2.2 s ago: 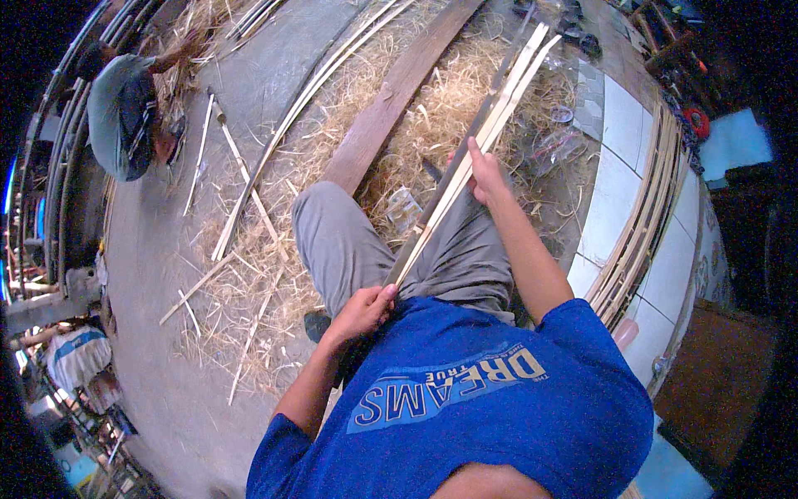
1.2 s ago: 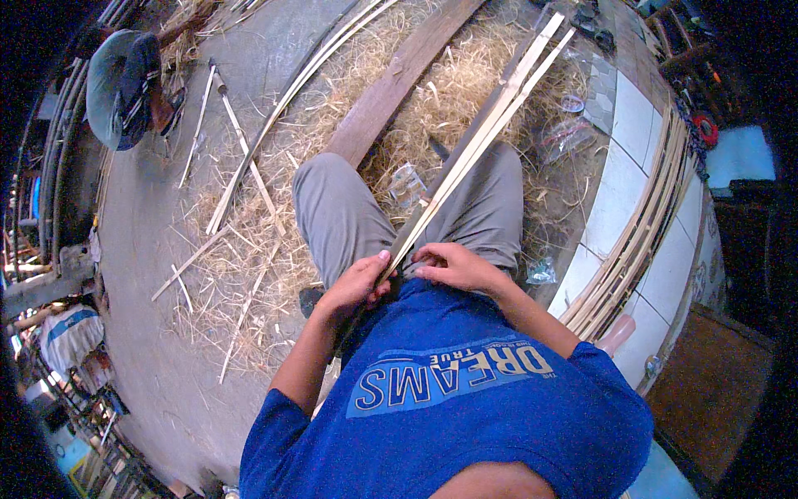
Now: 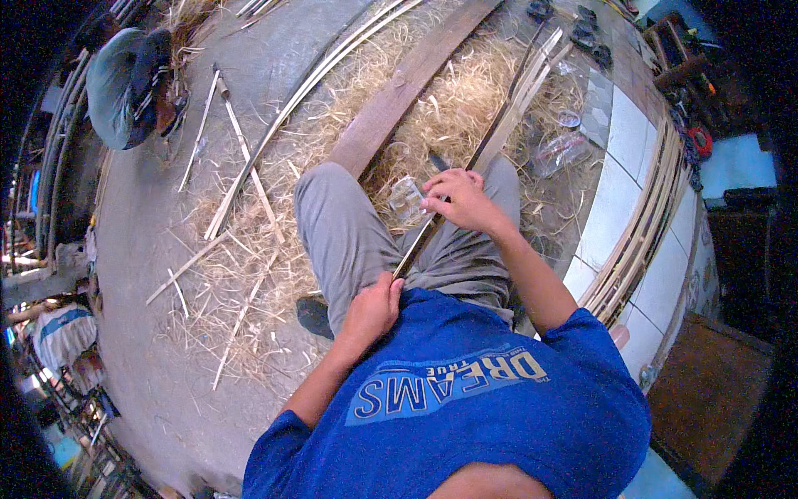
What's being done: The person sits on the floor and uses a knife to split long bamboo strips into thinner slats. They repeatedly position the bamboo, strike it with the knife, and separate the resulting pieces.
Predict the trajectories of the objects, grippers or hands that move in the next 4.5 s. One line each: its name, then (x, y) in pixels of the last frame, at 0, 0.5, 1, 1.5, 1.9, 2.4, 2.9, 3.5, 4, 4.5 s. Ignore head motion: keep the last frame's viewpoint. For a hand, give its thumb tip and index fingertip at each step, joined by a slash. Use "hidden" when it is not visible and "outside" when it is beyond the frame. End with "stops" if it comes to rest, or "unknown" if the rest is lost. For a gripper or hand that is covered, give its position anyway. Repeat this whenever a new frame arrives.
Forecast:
bundle of split bamboo slats: (464, 175) (459, 177) (457, 174) (470, 176) (459, 161) (449, 169) (443, 155) (444, 186) (467, 177) (461, 176)
left hand: (399, 282)/(389, 286) (389, 273)/(392, 290) (386, 267)/(394, 285) (392, 278)/(395, 300) (352, 296)/(361, 322) (364, 303)/(344, 294) (330, 311)/(320, 309) (365, 299)/(339, 286) (421, 262)/(412, 274) (392, 271)/(394, 288)
right hand: (430, 197)/(428, 187) (440, 214)/(443, 221) (429, 233)/(432, 233) (516, 125)/(484, 128) (483, 116)/(466, 130) (459, 129)/(458, 145) (442, 127)/(440, 145) (451, 144)/(448, 163) (476, 154)/(458, 166) (488, 135)/(468, 144)

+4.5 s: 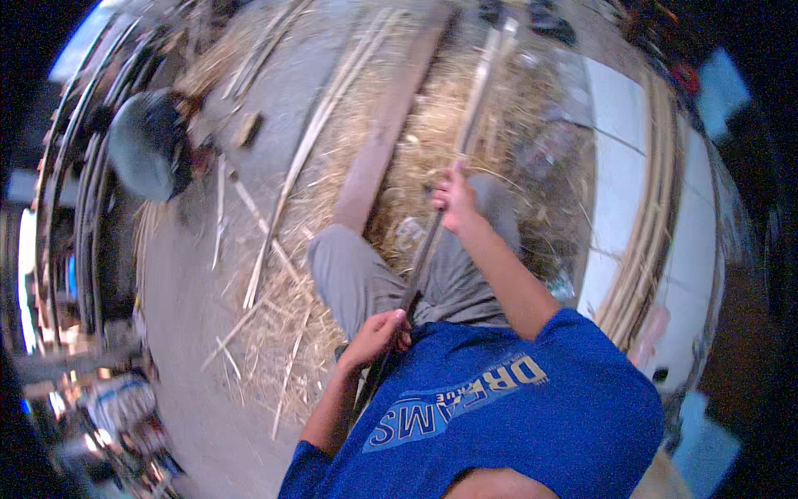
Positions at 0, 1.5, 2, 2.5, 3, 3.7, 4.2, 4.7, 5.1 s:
bundle of split bamboo slats: (443, 210) (464, 180) (461, 190) (462, 195) stops
thin bamboo tying strip: hidden hidden hidden (562, 211) (534, 282) (547, 247) (539, 241) (552, 242) (553, 241)
left hand: (400, 313)/(407, 328) (417, 279)/(422, 293) (417, 280)/(424, 293) stops
right hand: (459, 160)/(445, 175) (561, 218)/(567, 223) (561, 224)/(566, 226) (557, 227)/(560, 225) (549, 288)/(541, 287) (560, 263)/(561, 253) (536, 249)/(554, 248) (546, 252)/(551, 254) (550, 247)/(554, 253)

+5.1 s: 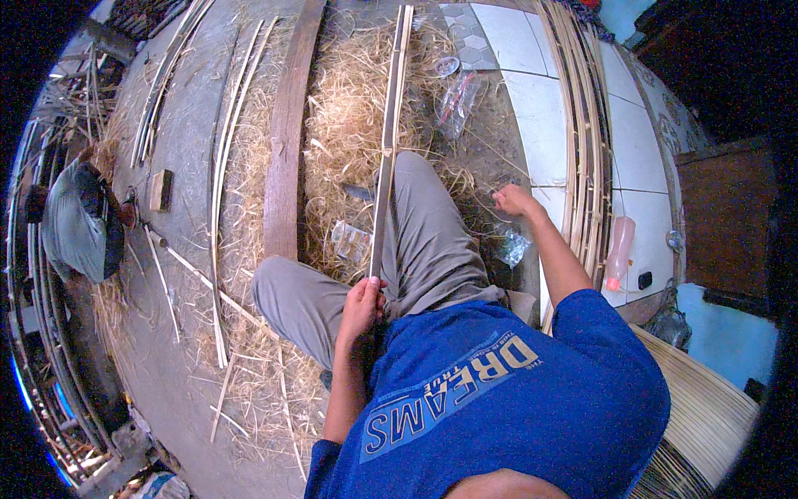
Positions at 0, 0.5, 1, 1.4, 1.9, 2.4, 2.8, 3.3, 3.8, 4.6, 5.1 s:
bundle of split bamboo slats: (383, 183) (385, 180) (382, 183) (384, 181) (384, 181) (384, 181) (388, 178) (386, 192) (400, 213) (397, 205) (405, 193)
thin bamboo tying strip: (494, 193) (485, 194) (518, 174) (486, 209) (549, 164) (489, 187) (486, 149) (434, 218) (394, 276) (434, 263) (417, 280)
left hand: (374, 278)/(386, 287) (375, 278)/(385, 288) (372, 279)/(383, 287) (375, 278)/(384, 287) (375, 275)/(384, 284) (375, 277)/(384, 286) (379, 276)/(387, 286) (376, 274)/(392, 280) (396, 277)/(406, 283) (392, 275)/(402, 284) (400, 268)/(403, 283)
right hand: (493, 200)/(499, 204) (481, 205)/(487, 203) (528, 146)/(534, 143) (484, 216)/(490, 216) (574, 135)/(563, 147) (491, 183)/(492, 179) (492, 151)/(493, 157) (426, 201)/(433, 209) (409, 287)/(412, 298) (417, 275)/(407, 271) (422, 295)/(415, 272)

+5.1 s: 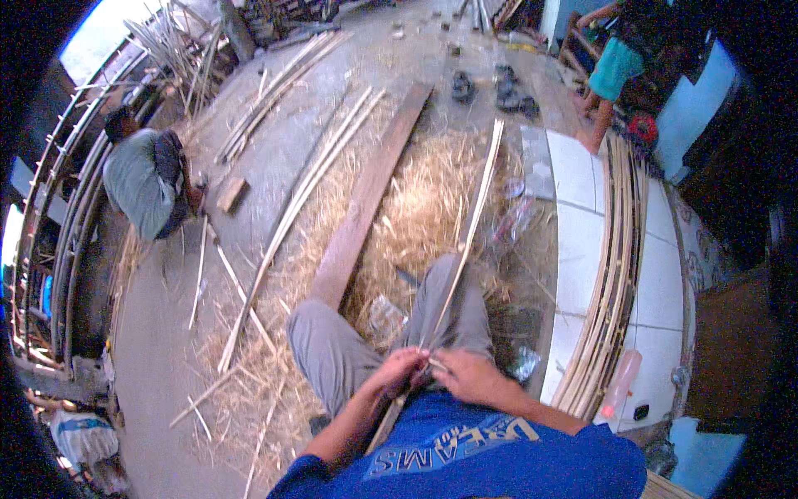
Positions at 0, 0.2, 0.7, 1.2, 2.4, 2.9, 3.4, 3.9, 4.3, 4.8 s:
bundle of split bamboo slats: (450, 289) (451, 285) (448, 277) (443, 276) (436, 277) (434, 274) (434, 275) (437, 268) (442, 268) (451, 263)
thin bamboo tying strip: (436, 363) (435, 362) (433, 351) (429, 349) (416, 364) (406, 357) (409, 350) (428, 336) (425, 336) (430, 326)
left hand: (425, 349)/(423, 362) (425, 351)/(423, 364) (424, 350)/(426, 359) (421, 352)/(422, 362) (410, 352)/(415, 360) (406, 353)/(403, 341) (418, 318)/(409, 307) (428, 310)/(418, 301) (433, 310)/(416, 302) (431, 306)/(423, 298)
right hand: (437, 375)/(437, 356) (444, 375)/(453, 375) (444, 346)/(451, 345) (440, 343)/(445, 344) (424, 370)/(427, 371) (413, 361)/(408, 354) (419, 346)/(413, 350) (434, 330)/(436, 328) (432, 331)/(433, 328) (430, 326)/(428, 321)

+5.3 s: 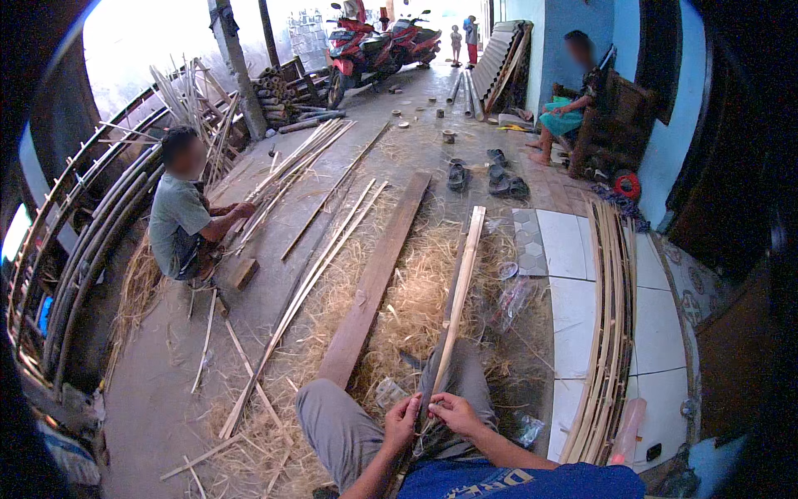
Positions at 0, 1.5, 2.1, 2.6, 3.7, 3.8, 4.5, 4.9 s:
bundle of split bamboo slats: (444, 346) (453, 344) (463, 337) (496, 310) (604, 295) (646, 296) (632, 372) (597, 358)
thin bamboo tying strip: (425, 422) (422, 444) (427, 429) (429, 427) (499, 427) hidden hidden hidden
left hand: (415, 400)/(421, 395) (392, 412)/(401, 424) (429, 441)/(396, 414) (434, 449)/(424, 420) (546, 308)/(547, 282) (505, 307)/(505, 290) (376, 346)/(378, 344) (318, 377)/(311, 372)
right hand: (430, 406)/(428, 403) (429, 402)/(439, 408) (438, 391)/(446, 398) (451, 389)/(461, 394) (537, 381)/(529, 377) (570, 391)/(562, 391) (571, 475)/(558, 485) (578, 469)/(588, 462)

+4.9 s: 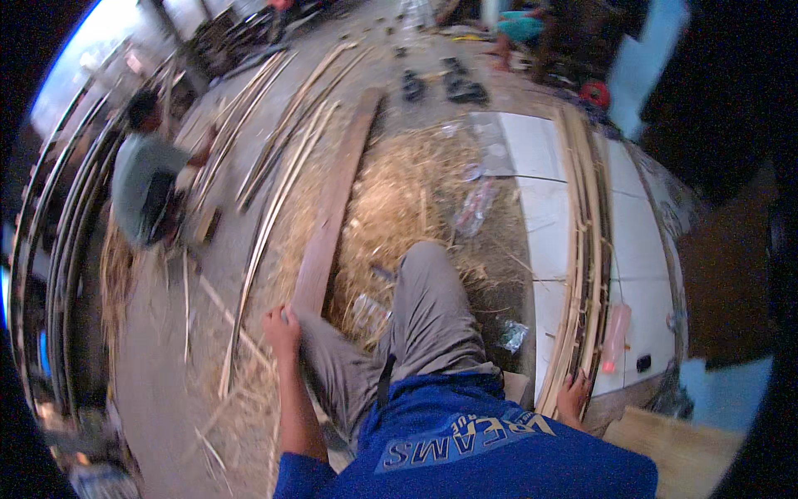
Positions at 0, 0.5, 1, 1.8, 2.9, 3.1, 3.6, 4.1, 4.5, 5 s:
black-handled knife: (384, 273) (384, 273) (384, 273) hidden (362, 263) (340, 263) (343, 300) (354, 312) (347, 313) (347, 314)
long partly split bamboo strips: (262, 237) (262, 237) (262, 237) (262, 237) (262, 237) (262, 237) (241, 265) (272, 241) (245, 241) (236, 228)
left hand: (291, 309)/(284, 306) (260, 378)/(243, 370) (254, 463)/(234, 460) (257, 464)/(239, 457) (269, 433)/(265, 435) (272, 439)/(265, 438) (228, 348)/(223, 347) (252, 326)/(246, 324) (223, 313)/(217, 311) (225, 335)/(220, 333)
right hand: (570, 376)/(579, 369) (472, 305)/(470, 290) (412, 315)/(402, 305) (371, 315)/(361, 303) (376, 280)/(373, 266) (351, 290)/(352, 269) (355, 326)/(358, 311) (358, 332)/(361, 317) (354, 333)/(357, 317) (351, 334)/(354, 320)

